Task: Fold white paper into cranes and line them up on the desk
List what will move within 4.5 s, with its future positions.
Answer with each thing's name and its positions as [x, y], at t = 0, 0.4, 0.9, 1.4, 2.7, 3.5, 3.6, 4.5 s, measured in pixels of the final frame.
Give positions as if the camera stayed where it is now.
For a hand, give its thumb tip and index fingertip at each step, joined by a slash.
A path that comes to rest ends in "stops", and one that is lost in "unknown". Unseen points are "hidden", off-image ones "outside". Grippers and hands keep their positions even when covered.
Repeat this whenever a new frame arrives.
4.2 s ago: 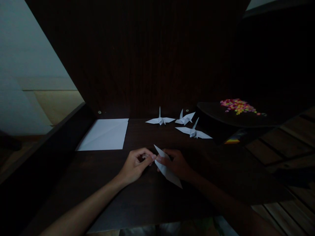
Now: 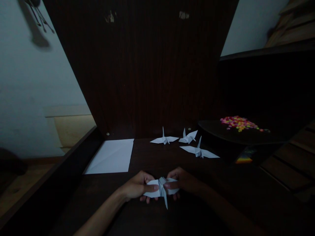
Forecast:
white paper crane: [162, 187] [162, 189] [163, 195] [164, 193] [164, 193] [164, 194] [164, 195] [165, 197]
left hand: [161, 188]/[158, 195] [162, 190]/[158, 196] [162, 198]/[158, 197] [159, 195]/[156, 194] [159, 197]/[156, 195] [158, 198]/[155, 197] [158, 198]/[155, 197] [158, 201]/[154, 200]
right hand: [165, 186]/[167, 187] [168, 190]/[168, 192] [168, 198]/[169, 196] [171, 194]/[167, 196] [174, 193]/[171, 195] [175, 194]/[174, 195] [176, 194]/[175, 196] [178, 199]/[176, 199]

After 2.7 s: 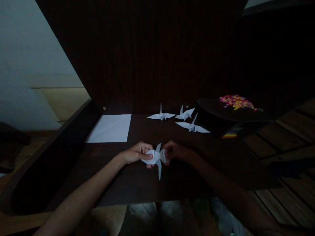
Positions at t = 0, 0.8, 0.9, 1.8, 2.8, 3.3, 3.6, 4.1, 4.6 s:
left hand: [153, 159]/[151, 159] [153, 159]/[150, 159] [153, 160]/[150, 160] [152, 162]/[150, 161] [156, 160]/[153, 161] [158, 153]/[155, 159] [156, 158]/[153, 162] [155, 155]/[152, 160] [155, 155]/[152, 160]
right hand: [166, 157]/[164, 159] [167, 157]/[166, 159] [168, 158]/[167, 159] [169, 160]/[167, 161] [163, 158]/[163, 163] [161, 150]/[162, 158] [162, 153]/[165, 161] [163, 152]/[166, 159] [164, 151]/[166, 159]

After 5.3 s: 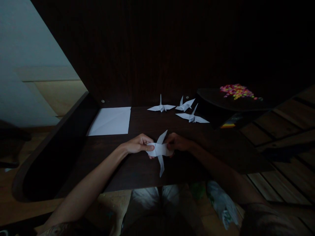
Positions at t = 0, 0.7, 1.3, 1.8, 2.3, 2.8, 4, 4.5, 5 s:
white paper crane: [159, 149] [156, 142] [156, 139] [156, 136] [156, 134] [157, 136] [156, 139] stops
left hand: [156, 150]/[154, 154] [154, 144]/[150, 146] [153, 140]/[149, 140] [151, 137]/[148, 135] [140, 122]/[140, 124] [156, 144]/[151, 136] [155, 137]/[154, 135] stops
right hand: [168, 147]/[168, 153] [162, 142]/[163, 141] [163, 138]/[164, 137] [164, 134]/[165, 132] [168, 125]/[170, 132] [165, 132]/[169, 137] [160, 135]/[160, 134] [158, 137]/[157, 137] [158, 137]/[157, 137]

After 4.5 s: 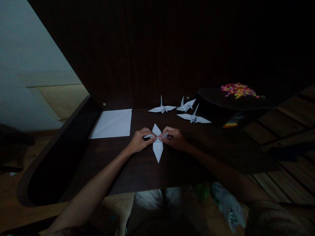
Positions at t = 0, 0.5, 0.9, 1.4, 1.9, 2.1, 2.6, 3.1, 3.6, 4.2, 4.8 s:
left hand: [157, 139]/[157, 139] [156, 139]/[156, 139] [157, 138]/[157, 138] [156, 139]/[156, 139] [156, 142]/[156, 137] [156, 142]/[156, 136] [156, 140]/[156, 136] [156, 139]/[154, 139] [154, 139]/[150, 141] [154, 140]/[150, 143] [153, 140]/[148, 143]
right hand: [160, 139]/[159, 139] [159, 138]/[159, 138] [159, 138]/[158, 139] [159, 139]/[159, 139] [160, 141]/[159, 135] [160, 142]/[159, 136] [160, 141]/[158, 136] [161, 139]/[160, 139] [163, 139]/[164, 139] [163, 139]/[168, 142] [163, 138]/[167, 141]

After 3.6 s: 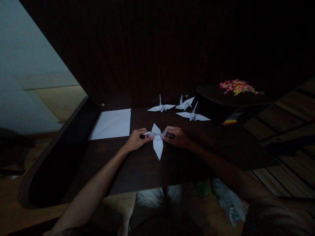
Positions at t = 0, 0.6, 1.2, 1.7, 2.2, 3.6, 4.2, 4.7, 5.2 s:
left hand: [154, 138]/[150, 140] [154, 140]/[150, 142] [153, 139]/[148, 143] [154, 141]/[151, 142] [153, 141]/[152, 143] [157, 140]/[154, 141] [159, 144]/[157, 145] [158, 144]/[154, 146] [157, 144]/[153, 147]
right hand: [163, 138]/[164, 138] [163, 138]/[168, 141] [163, 137]/[167, 140] [163, 139]/[164, 140] [163, 140]/[164, 142] [163, 132]/[167, 125] [163, 135]/[165, 133] stops

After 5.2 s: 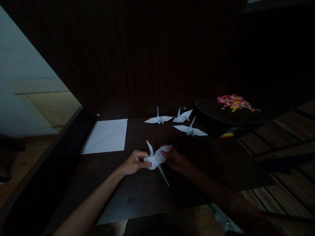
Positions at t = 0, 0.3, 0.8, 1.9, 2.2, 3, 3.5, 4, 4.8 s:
white paper crane: [157, 159] [156, 159] [156, 160] [157, 154] [155, 154] [153, 155] [153, 156] [156, 152] [163, 133]
left hand: [153, 165]/[148, 166] [152, 165]/[147, 166] [151, 165]/[148, 166] [158, 158]/[156, 160] [156, 157]/[154, 161] [150, 151]/[144, 165] [142, 152]/[143, 141] [150, 151]/[150, 154] [164, 131]/[163, 135]
right hand: [161, 153]/[162, 148] [161, 153]/[162, 149] [161, 154]/[161, 149] [161, 148]/[159, 144] [162, 147]/[158, 142] [161, 143]/[162, 138] [164, 150]/[161, 145] [168, 146]/[166, 140] [197, 151]/[194, 150]

